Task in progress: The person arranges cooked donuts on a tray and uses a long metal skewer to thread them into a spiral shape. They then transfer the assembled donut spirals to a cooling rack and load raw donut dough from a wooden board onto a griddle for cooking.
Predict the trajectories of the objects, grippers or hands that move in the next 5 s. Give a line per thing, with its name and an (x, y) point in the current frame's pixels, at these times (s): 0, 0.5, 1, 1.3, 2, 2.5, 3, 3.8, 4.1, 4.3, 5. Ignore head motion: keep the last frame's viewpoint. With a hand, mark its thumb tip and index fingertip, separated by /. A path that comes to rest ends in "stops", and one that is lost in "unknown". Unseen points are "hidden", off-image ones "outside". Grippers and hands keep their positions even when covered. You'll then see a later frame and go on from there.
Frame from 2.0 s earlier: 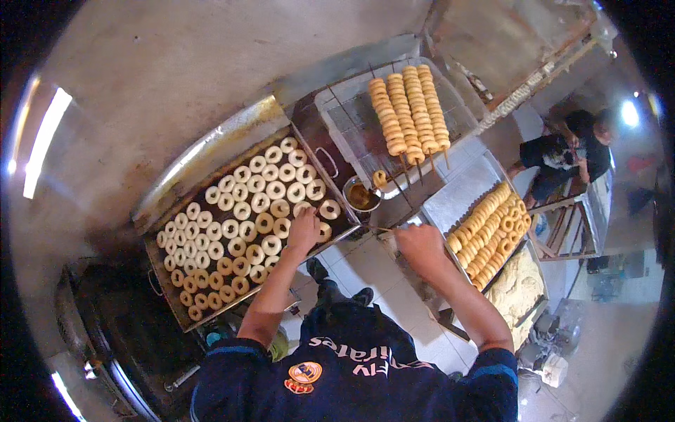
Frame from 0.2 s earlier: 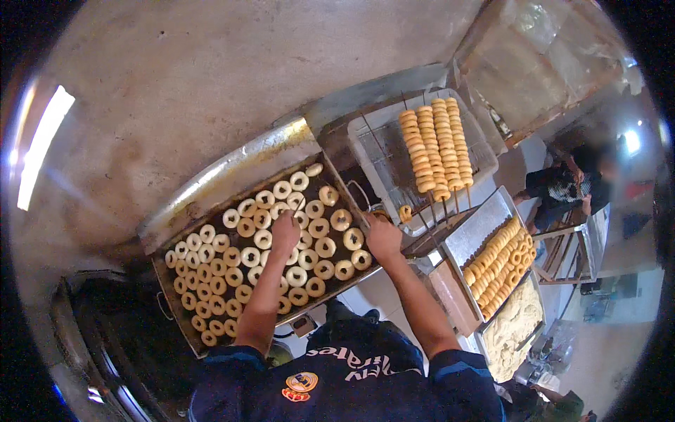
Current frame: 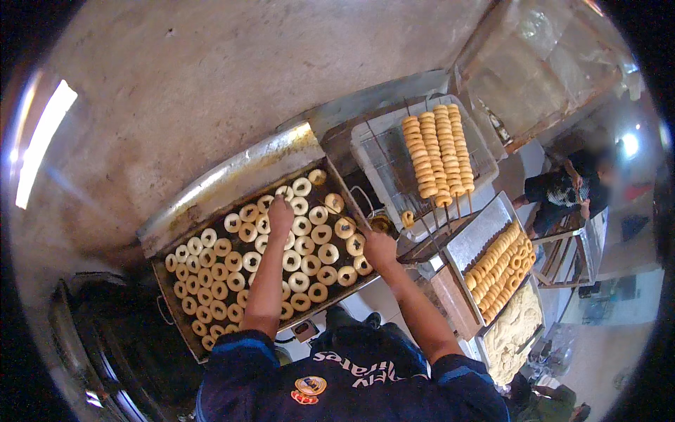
long wooden skewer: (350, 219) (367, 247) (386, 276) (364, 248) (324, 216) (337, 232) (347, 250) (385, 276) (356, 263) (350, 262) (304, 227)
short thin turning stick: (287, 193) (309, 226) (323, 262) (293, 237) (274, 205) (273, 226) (278, 253) (320, 284) (280, 273) (279, 269) (243, 224)
left hand: (288, 200)/(285, 198) (308, 233)/(305, 231) (325, 268)/(321, 267) (297, 243)/(291, 241) (279, 213)/(275, 215) (274, 237)/(271, 235) (280, 264)/(275, 260) (323, 293)/(319, 293) (288, 278)/(285, 277) (286, 276)/(281, 278) (249, 230)/(245, 231)
right hand: (370, 241)/(366, 231) (394, 270)/(386, 257) (422, 289)/(410, 280) (398, 268)/(387, 256) (362, 234)/(353, 224) (376, 249)/(364, 238) (384, 262)/(370, 252) (423, 273)/(412, 269) (395, 267)/(383, 261) (388, 265)/(376, 260) (340, 235)/(329, 227)

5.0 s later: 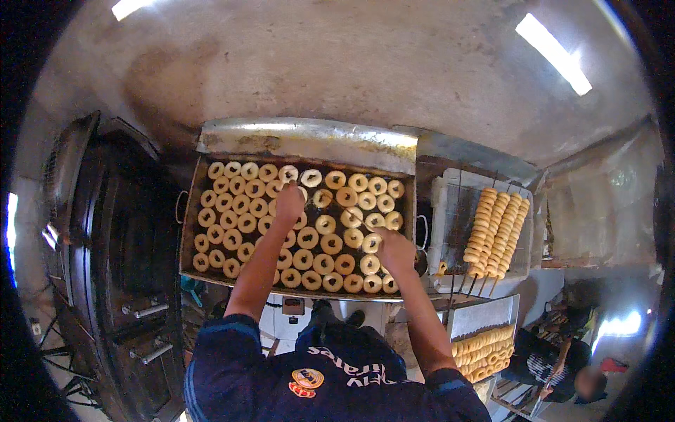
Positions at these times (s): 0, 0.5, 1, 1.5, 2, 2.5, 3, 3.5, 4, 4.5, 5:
long wooden skewer: (355, 217) (334, 201) (349, 246) (377, 284) (386, 300) (311, 204) (318, 221) (338, 269) (351, 286) (354, 284) (287, 197)
short thin turning stick: (295, 180) (277, 188) (288, 224) (302, 260) (313, 282) (248, 181) (268, 200) (274, 238) (288, 265) (254, 273) (241, 176)
left hand: (298, 190)/(293, 188) (278, 200)/(273, 194) (288, 235)/(283, 230) (305, 271)/(302, 266) (308, 291)/(305, 289) (249, 192)/(246, 190) (269, 214)/(266, 210) (276, 251)/(272, 243) (285, 277)/(284, 272) (257, 283)/(255, 272) (240, 182)/(238, 180)
right hand: (384, 243)/(378, 231) (364, 235)/(358, 220) (378, 266)/(369, 254) (411, 302)/(403, 292) (423, 309)/(413, 300) (336, 229)/(326, 214) (346, 246)/(339, 233) (372, 287)/(363, 276) (388, 306)/(379, 295) (389, 304)/(379, 290) (307, 216)/(301, 205)

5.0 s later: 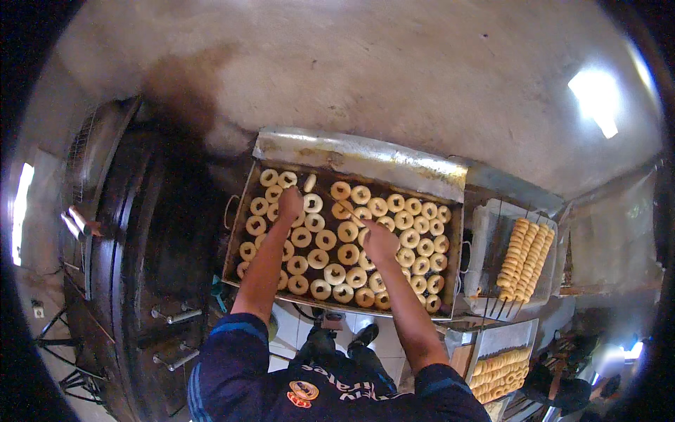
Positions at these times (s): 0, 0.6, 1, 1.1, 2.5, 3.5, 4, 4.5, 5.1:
long wooden skewer: (351, 212) (361, 254) (372, 275) (389, 299) (335, 260) (343, 268) (316, 246) (326, 265) (341, 287)
short thin turning stick: (298, 185) (304, 232) (318, 254) (319, 267) (286, 222) (291, 229) (264, 214) (270, 243) (285, 262)
left hand: (298, 191)/(295, 188) (302, 244)/(299, 233) (315, 268)/(312, 259) (319, 279)/(317, 272) (284, 229)/(283, 225) (288, 238)/(286, 230) (265, 221)/(262, 216) (270, 252)/(268, 244) (284, 277)/(282, 267)
right hand: (370, 234)/(364, 221) (389, 279)/(382, 266) (407, 304)/(401, 292) (420, 317)/(413, 307) (361, 282)/(354, 270) (368, 294)/(364, 283) (341, 266)/(335, 255) (357, 290)/(350, 278) (375, 307)/(368, 300)

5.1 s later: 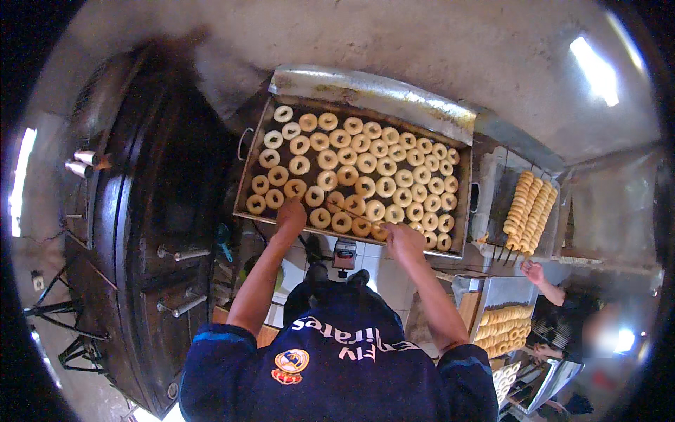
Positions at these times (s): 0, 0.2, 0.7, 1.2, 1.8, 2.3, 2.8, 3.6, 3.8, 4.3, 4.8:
long wooden skewer: (359, 215) (374, 229) (387, 242) (329, 138) (335, 149) (331, 154) (324, 181) (323, 217) (346, 218) (309, 197) (299, 210)
short thin turning stick: (299, 196) (298, 210) (321, 216) (266, 184) (282, 138) (280, 136) (256, 158) (266, 203) (268, 203) (249, 180) (241, 228)
left hand: (298, 210)/(297, 201) (297, 222)/(295, 215) (313, 223)/(312, 222) (268, 194)/(266, 188) (282, 146)/(279, 142) (278, 144)/(275, 140) (258, 172)/(256, 165) (264, 213)/(262, 211) (267, 219)/(267, 214) (250, 192)/(247, 187) (238, 246)/(237, 238)
right hand: (392, 236)/(385, 229) (407, 246)/(398, 239) (423, 251)/(414, 244) (348, 155)/(343, 145) (361, 171)/(353, 160) (355, 174)/(349, 166) (353, 197)/(345, 186) (360, 231)/(352, 223) (384, 234)/(375, 226) (339, 206)/(330, 199) (335, 220)/(323, 213)

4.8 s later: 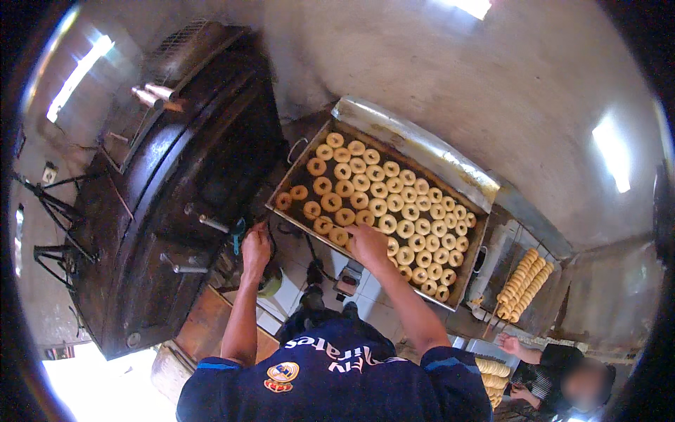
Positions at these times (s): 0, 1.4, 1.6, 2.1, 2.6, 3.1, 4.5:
long wooden skewer: (327, 220) (239, 356) (298, 340) (496, 302) (496, 298) (463, 364) (447, 318)
short thin turning stick: (268, 217) (214, 363) (251, 334) (359, 311) (398, 292) (439, 269) (455, 250)
left hand: (260, 232)/(261, 225) (212, 370)/(212, 365) (248, 347)/(250, 341) (347, 322)/(349, 322) (385, 301)/(386, 297) (434, 272)/(432, 269) (452, 247)/(450, 245)
right hand: (355, 239)/(347, 230) (252, 359)/(251, 356) (310, 348)/(310, 343) (483, 330)/(487, 329) (476, 330)/(477, 325) (462, 403)/(465, 393) (429, 367)/(436, 357)

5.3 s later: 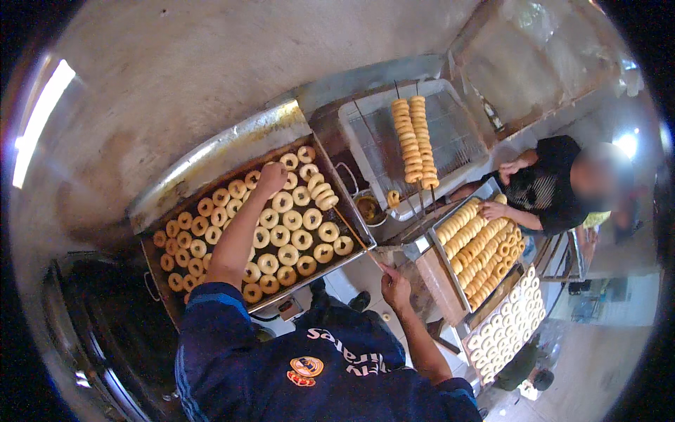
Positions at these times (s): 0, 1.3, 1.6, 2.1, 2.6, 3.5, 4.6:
long wooden skewer: (352, 231) (341, 222) (338, 220) (342, 222) (364, 242) (332, 221) (348, 239)
short thin turning stick: (289, 169) (271, 177) (269, 179) (262, 189) (276, 214) (264, 196) (251, 221)
bunch of threaded donuts: (322, 192) (309, 195) (309, 198) (309, 198) (331, 229) (303, 205) (319, 232)
left hand: (284, 171)/(284, 172) (267, 178)/(264, 182) (265, 179)/(263, 182) (251, 191)/(251, 190) (266, 213)/(263, 213) (255, 197)/(255, 195) (244, 222)/(241, 228)
right hand: (386, 275)/(382, 263) (387, 261)/(379, 250) (383, 256)/(375, 243) (396, 262)/(392, 252) (408, 264)/(403, 255) (370, 243)/(366, 233) (396, 250)/(391, 243)

